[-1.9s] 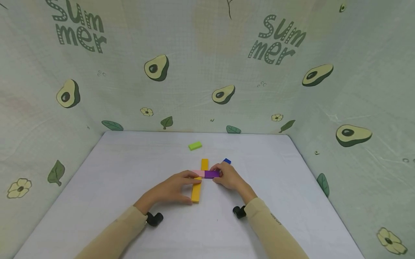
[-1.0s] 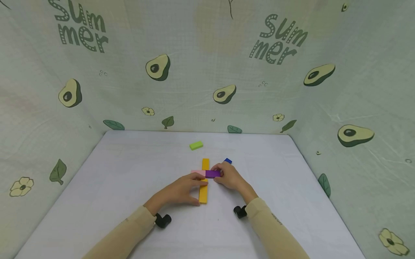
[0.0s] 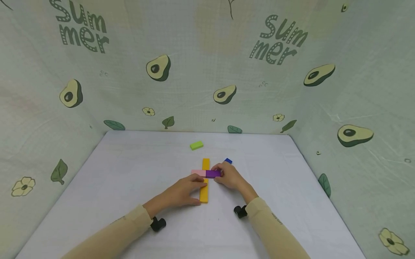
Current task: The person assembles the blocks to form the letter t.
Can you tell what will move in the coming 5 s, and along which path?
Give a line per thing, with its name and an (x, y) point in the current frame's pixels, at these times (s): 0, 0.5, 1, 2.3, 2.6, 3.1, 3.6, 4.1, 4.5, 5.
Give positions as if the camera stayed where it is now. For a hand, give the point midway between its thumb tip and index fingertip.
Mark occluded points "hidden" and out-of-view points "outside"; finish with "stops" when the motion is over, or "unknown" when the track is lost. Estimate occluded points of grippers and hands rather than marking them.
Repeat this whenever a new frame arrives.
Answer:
right hand: (214, 177) (213, 177) (213, 177) (213, 177) (213, 177) (213, 177) (214, 178) (220, 175) (228, 167) (229, 163)

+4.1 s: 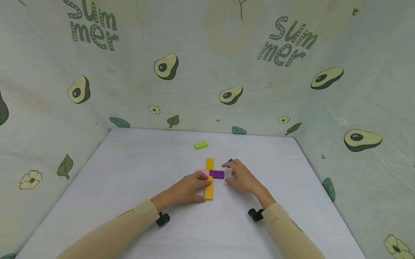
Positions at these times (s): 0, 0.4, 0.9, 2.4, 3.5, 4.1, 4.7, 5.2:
small blue block: (230, 161) (230, 161) (230, 161) (233, 165) (232, 183) (227, 193) (220, 201) (215, 204)
right hand: (224, 175) (232, 168) (233, 164) (236, 168) (234, 187) (229, 198) (221, 205) (216, 208)

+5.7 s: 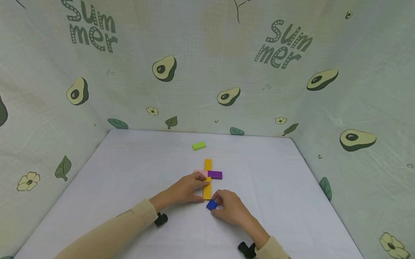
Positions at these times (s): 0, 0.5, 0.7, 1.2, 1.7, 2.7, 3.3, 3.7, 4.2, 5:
right hand: (212, 211) (212, 211) (212, 211) (211, 211) (211, 211) (211, 211) (210, 211) (210, 211) (215, 209) (230, 175)

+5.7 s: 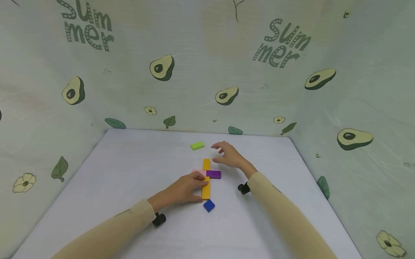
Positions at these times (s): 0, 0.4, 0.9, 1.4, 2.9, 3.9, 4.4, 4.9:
lime green block: (198, 145) (198, 145) (198, 145) (198, 145) (200, 150) (212, 147) (226, 150) (234, 154)
right hand: (214, 155) (208, 151) (202, 150) (197, 149) (202, 151) (216, 148) (229, 151) (237, 156)

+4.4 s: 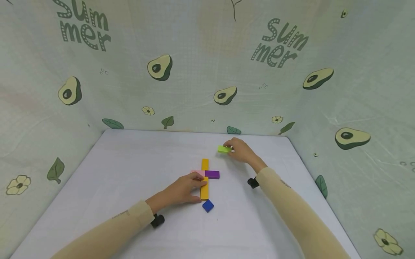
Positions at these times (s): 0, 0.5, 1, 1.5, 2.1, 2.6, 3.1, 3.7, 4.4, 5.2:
lime green block: (224, 150) (233, 154) (237, 163) (241, 176) (240, 191) (235, 200) (230, 204) (225, 208) (223, 211) (222, 211)
right hand: (227, 151) (236, 156) (241, 166) (246, 179) (244, 195) (239, 204) (233, 208) (227, 213) (224, 215) (223, 216)

